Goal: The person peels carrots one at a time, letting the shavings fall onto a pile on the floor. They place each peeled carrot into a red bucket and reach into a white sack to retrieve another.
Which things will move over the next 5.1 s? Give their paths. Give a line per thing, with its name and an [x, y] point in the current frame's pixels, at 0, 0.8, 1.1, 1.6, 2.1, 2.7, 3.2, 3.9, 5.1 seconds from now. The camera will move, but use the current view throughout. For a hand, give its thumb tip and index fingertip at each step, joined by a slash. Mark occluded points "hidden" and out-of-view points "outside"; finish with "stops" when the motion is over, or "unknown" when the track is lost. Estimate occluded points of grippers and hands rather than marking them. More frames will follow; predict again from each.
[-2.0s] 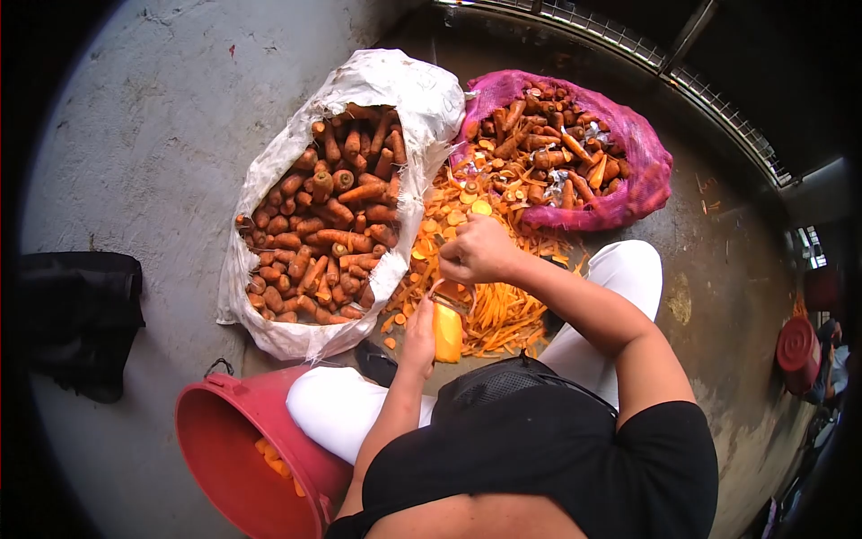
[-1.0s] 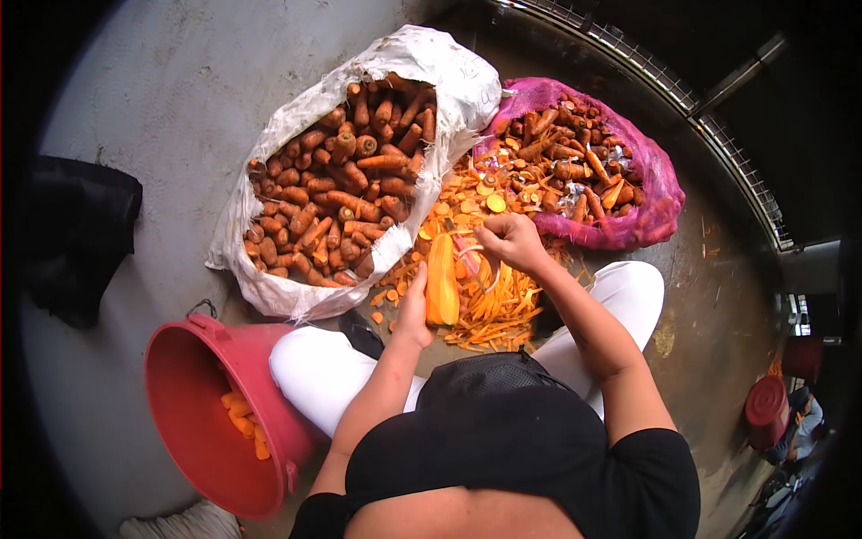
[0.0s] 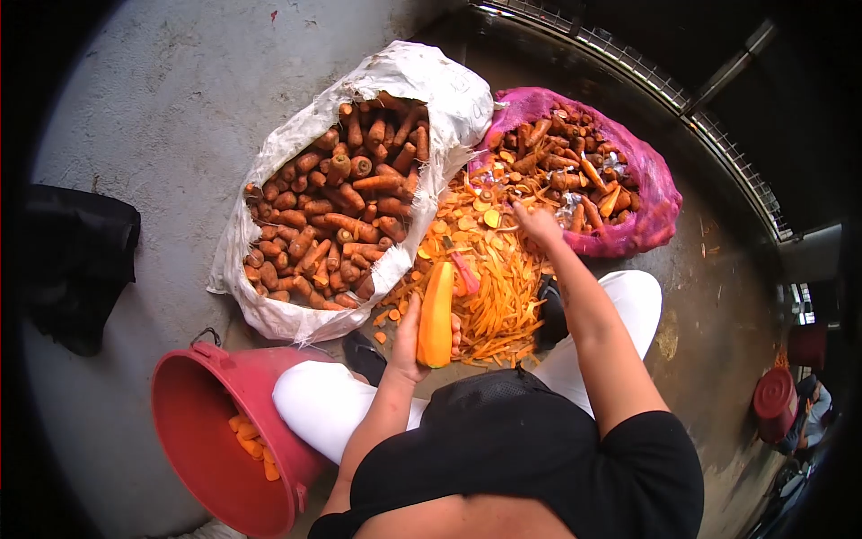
peeled carrot: [436, 315] [410, 280] [412, 284] [465, 294] [468, 283] [432, 271] [430, 261] [421, 260] [416, 275]
white Y-shaped peeler: [517, 206] [454, 266] [480, 247] [484, 241] [502, 254] [498, 280] [490, 294] [475, 291] [466, 292]
pink-handled knife: [465, 272] [487, 274] [495, 275] [498, 283] [514, 250] [505, 263] [507, 297] [476, 280] [439, 291]
left hand: [412, 293]/[454, 298] [398, 269]/[416, 268] [411, 271]/[417, 271] [410, 302]/[458, 272] [480, 319]/[470, 284] [435, 293]/[416, 274] [415, 277]/[408, 257] [403, 276]/[403, 253] [405, 295]/[398, 274]
right hand: [513, 206]/[522, 225] [461, 274]/[470, 268] [473, 258]/[475, 258] [470, 248]/[463, 236] [486, 252]/[478, 257] [488, 292]/[488, 266] [486, 294]/[481, 283] [470, 292]/[467, 284] [465, 296]/[460, 293]

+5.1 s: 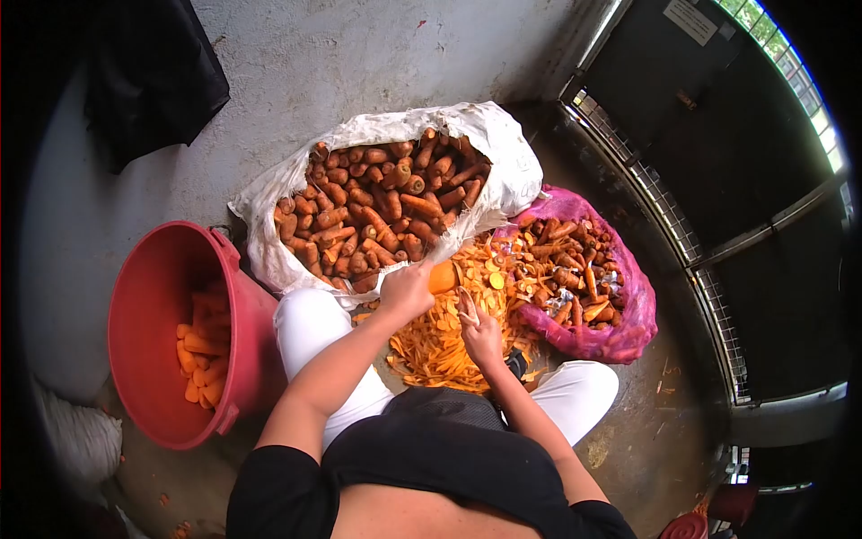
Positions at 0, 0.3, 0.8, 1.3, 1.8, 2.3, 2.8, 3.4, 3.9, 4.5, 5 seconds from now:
peeled carrot: [438, 279] [440, 279] [439, 286] [438, 292] [440, 294] [444, 277] [443, 284] [455, 299] [446, 289] [441, 273] [440, 282]
white Y-shaped peeler: [467, 311] [467, 314] [469, 320] [477, 323] [486, 314] [491, 305] [497, 292] [506, 286] [482, 315] [476, 322] [489, 329]
pink-handled knife: [462, 290] [463, 295] [462, 302] [468, 298] [496, 311] [491, 309] [489, 287] [501, 278] [479, 304] [475, 312] [479, 299]
left hand: [422, 290]/[424, 272] [420, 292]/[425, 271] [434, 311]/[437, 293] [425, 315]/[435, 309] [441, 315]/[451, 311] [437, 250]/[445, 259] [434, 269]/[434, 270] [438, 320]/[438, 293] [436, 305]/[434, 283] [445, 290]/[440, 272] [450, 304]/[449, 281]
right hand: [466, 313]/[462, 311] [465, 315]/[463, 311] [466, 321]/[468, 310] [471, 319]/[470, 303] [481, 321]/[483, 315] [497, 295]/[480, 304] [486, 280]/[472, 283] [499, 285]/[487, 288] [476, 315]/[473, 308] [474, 323]/[470, 324] [487, 321]/[498, 318]

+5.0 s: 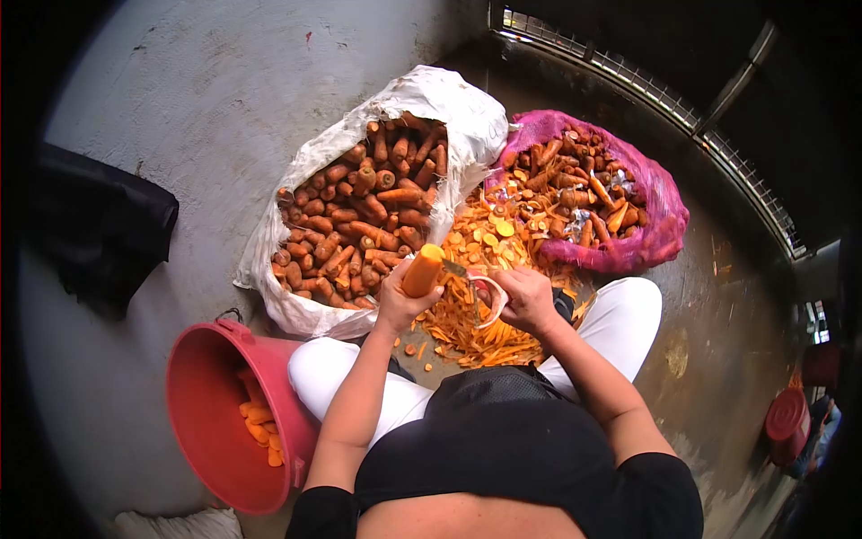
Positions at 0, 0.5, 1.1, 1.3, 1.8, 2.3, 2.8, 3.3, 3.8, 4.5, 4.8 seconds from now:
peeled carrot: [423, 272] [434, 274] [435, 275] [428, 272] [433, 271] [436, 274] [426, 269] [429, 272] [433, 281] [445, 293] [445, 296]
white Y-shaped peeler: [488, 299] [474, 299] [479, 279] [508, 258] [471, 297] [473, 292] [503, 269] [466, 294] [472, 280] [488, 319] [489, 318]
pink-handled knife: [465, 274] [455, 275] [470, 266] [510, 250] [453, 274] [455, 275] [498, 256] [448, 275] [461, 269] [465, 296] [465, 297]
left hand: [441, 289]/[432, 267] [447, 293]/[436, 277] [446, 294]/[436, 280] [443, 291]/[434, 276] [449, 290]/[441, 275] [447, 293]/[437, 279] [443, 287]/[434, 272] [446, 289]/[437, 273] [448, 300]/[441, 291] [450, 318]/[459, 306] [449, 321]/[459, 308]
right hand: [482, 292]/[492, 284] [477, 295]/[492, 285] [484, 276]/[491, 271] [508, 262]/[517, 265] [470, 292]/[486, 287] [474, 290]/[488, 284] [500, 271]/[504, 268] [466, 293]/[483, 291] [473, 281]/[483, 284] [482, 313]/[493, 309] [484, 312]/[494, 309]

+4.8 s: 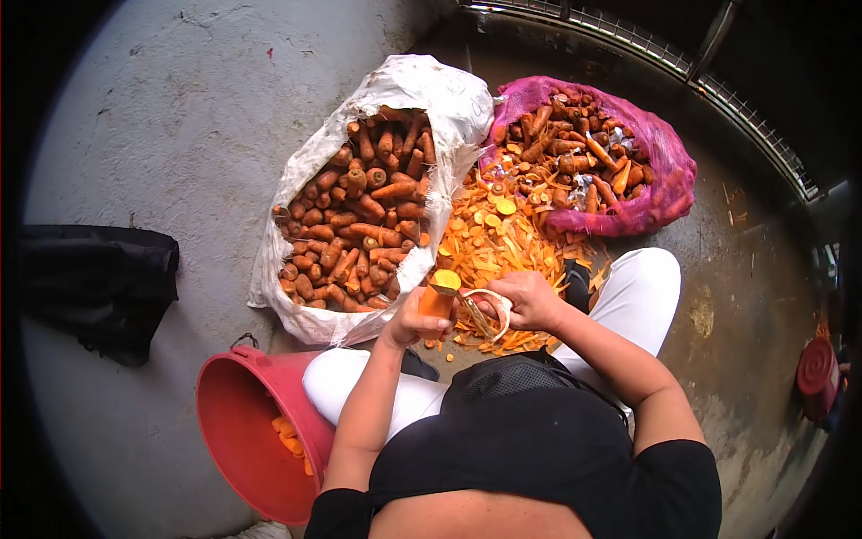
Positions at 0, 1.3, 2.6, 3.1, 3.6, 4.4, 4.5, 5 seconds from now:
peeled carrot: [438, 296] [441, 282] [418, 284] [405, 279] [394, 281] [259, 353] [260, 358] [225, 399]
white Y-shaped peeler: [488, 313] [493, 286] [505, 273] [506, 276] [504, 278] [497, 284] stops
pink-handled knife: [459, 295] [483, 280] [495, 265] [494, 268] [493, 272] [483, 277] [480, 278] [488, 280]
left hand: [445, 323]/[455, 306] [442, 293]/[428, 276] [447, 291]/[425, 269] [381, 268]/[414, 266] [366, 277]/[396, 269] [236, 361]/[248, 338] [238, 364]/[250, 342] [220, 395]/[216, 382]
right hand: [480, 308]/[492, 302] [484, 289]/[480, 280] [497, 274]/[509, 289] [508, 283]/[506, 288] [505, 287]/[509, 294] [489, 287]/[505, 300] stops

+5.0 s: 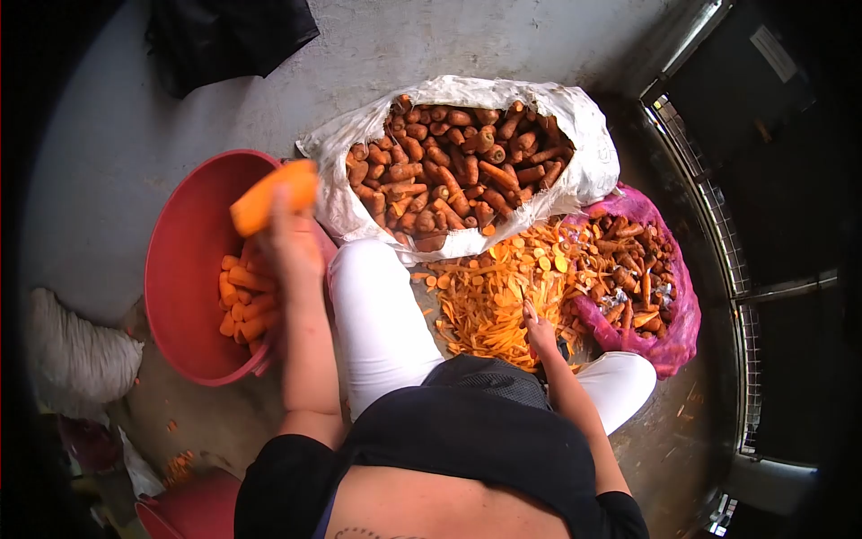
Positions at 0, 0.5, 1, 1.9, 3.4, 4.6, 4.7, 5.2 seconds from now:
peeled carrot: [273, 197] [465, 241] [483, 259] [285, 186] hidden hidden hidden hidden
white Y-shaped peeler: [531, 314] [545, 300] [544, 307] [548, 308] [551, 291] [575, 277] [570, 276] [560, 275]
pink-handled knife: [525, 303] [537, 284] [539, 285] [551, 288] hidden [595, 255] [590, 254] [578, 244]
large unpeeled carrot: [451, 187] [451, 187] [451, 187] [451, 187] hidden [537, 226] [538, 225] [535, 235]
left hand: [277, 188]/[278, 172] [472, 227]/[472, 221] [477, 231]/[493, 247] [256, 189]/[290, 151] [458, 177]/[441, 186] [530, 237]/[532, 218] [527, 235]/[531, 217] [516, 239]/[526, 223]
right hand: [525, 309]/[523, 327] [537, 294]/[530, 303] [536, 296]/[527, 312] [549, 298]/[538, 314] [547, 291]/[549, 291] [571, 269]/[564, 271] [566, 269]/[559, 269] [555, 271]/[552, 274]

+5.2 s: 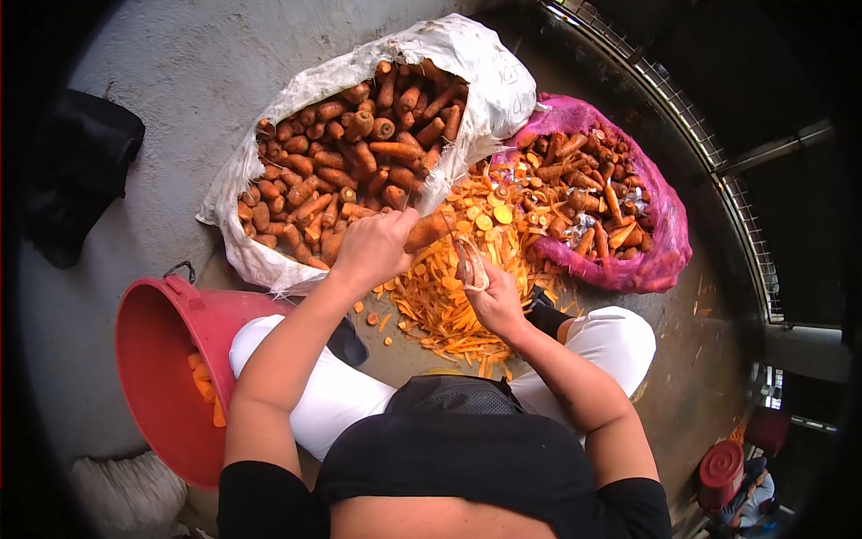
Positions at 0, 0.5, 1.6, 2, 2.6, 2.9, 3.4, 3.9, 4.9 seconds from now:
white Y-shaped peeler: [473, 271] [474, 265] [479, 279] [472, 262] [466, 207] [497, 199] [468, 270] [458, 302] [465, 288]
pink-handled knife: [459, 248] [456, 240] [472, 270] [478, 276] [485, 284] [485, 284] [485, 284] hidden hidden
large unpeeled carrot: [426, 230] [424, 227] [400, 210] [347, 230] [411, 235] [419, 256] [442, 286] [444, 305] [440, 328]
left hand: [403, 248]/[405, 226] [406, 247]/[404, 224] [403, 233]/[391, 204] [357, 188]/[353, 193] [400, 207]/[427, 218] [399, 233]/[442, 241] [435, 258]/[457, 267] [436, 266]/[460, 275] [439, 291]/[456, 307]
right hand: [462, 270]/[463, 271] [461, 264]/[458, 261] [478, 281]/[481, 284] [476, 269]/[487, 272] [470, 225]/[452, 217] [507, 208]/[503, 220] [471, 231]/[487, 252] [462, 261]/[483, 276] [467, 249]/[482, 262]

